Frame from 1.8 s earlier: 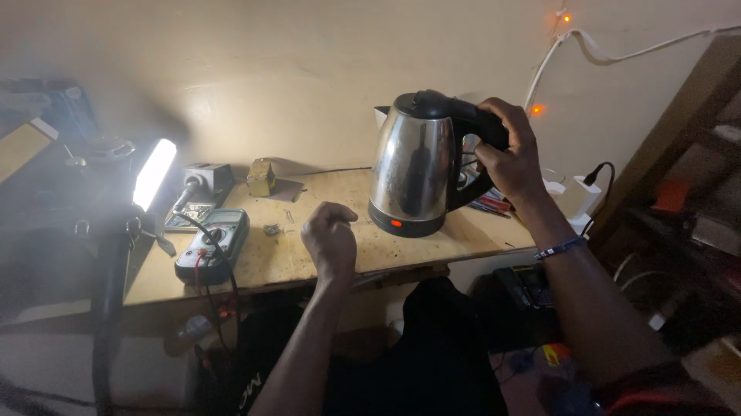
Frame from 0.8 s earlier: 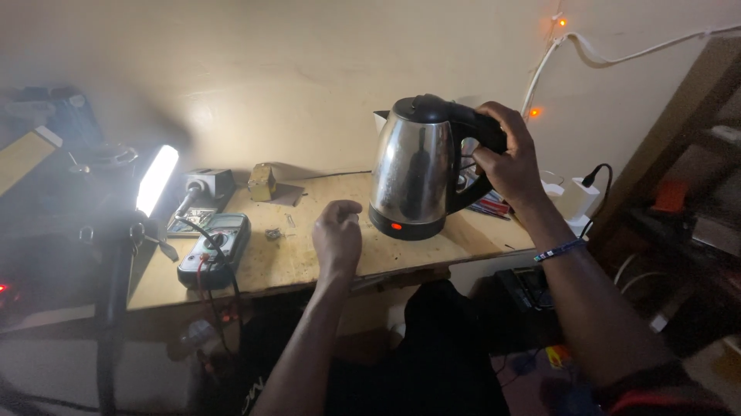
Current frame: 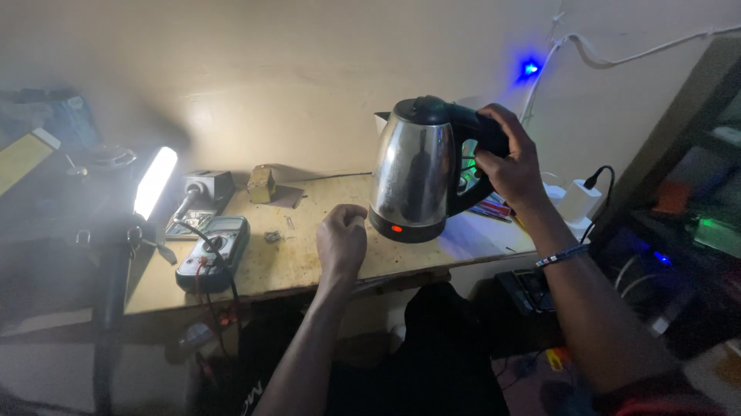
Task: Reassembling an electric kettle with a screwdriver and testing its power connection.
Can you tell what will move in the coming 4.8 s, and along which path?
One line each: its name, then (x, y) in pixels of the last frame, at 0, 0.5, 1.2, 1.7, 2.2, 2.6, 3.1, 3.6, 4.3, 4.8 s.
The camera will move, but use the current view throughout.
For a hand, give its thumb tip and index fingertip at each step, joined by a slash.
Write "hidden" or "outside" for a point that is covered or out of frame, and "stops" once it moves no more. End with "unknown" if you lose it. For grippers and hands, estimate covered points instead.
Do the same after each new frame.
stainless steel electric kettle with black handle: (417, 170) (417, 169) (417, 171) (417, 169) (416, 167) (423, 130) (341, 152) (323, 165) stops
left hand: (357, 220)/(367, 211) (358, 220)/(360, 204) (360, 227)/(355, 205) (360, 228)/(356, 205) (360, 228)/(356, 206) (360, 227)/(358, 205) (324, 214)/(318, 208) (328, 216)/(321, 207) (379, 220)/(381, 216) (384, 219)/(389, 222)
right hand: (485, 150)/(483, 110) (487, 151)/(485, 109) (488, 154)/(485, 110) (487, 154)/(484, 111) (482, 150)/(499, 98) (492, 127)/(517, 94) (394, 138)/(402, 106) (364, 156)/(373, 123) (434, 197)/(435, 193) (533, 159)/(529, 161)

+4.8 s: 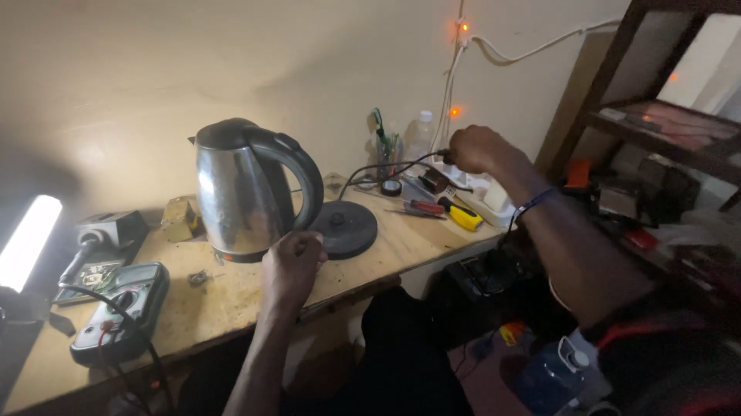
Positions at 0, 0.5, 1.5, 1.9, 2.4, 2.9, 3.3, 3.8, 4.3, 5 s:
right hand: (459, 160)/(456, 161) (476, 194)/(475, 190) (482, 192)/(479, 194) (478, 195)/(474, 193) (469, 200)/(466, 198) (466, 197)/(465, 197) (463, 199)/(468, 199) (460, 195)/(454, 194) (481, 190)/(477, 197) (475, 186)/(472, 190)

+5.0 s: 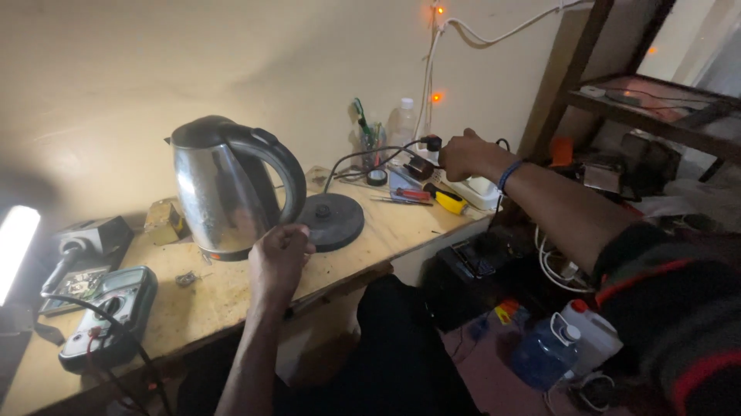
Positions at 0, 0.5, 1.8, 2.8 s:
white three-pin plug with black cord: hidden (390, 184) (372, 223) (374, 219)
left hand: (305, 233)/(310, 232) (305, 234)/(308, 232) (296, 248)/(287, 259) (322, 234)/(318, 203)
right hand: (457, 169)/(455, 173) (385, 182)/(381, 168) (376, 188)/(374, 191) (333, 223)/(319, 178)

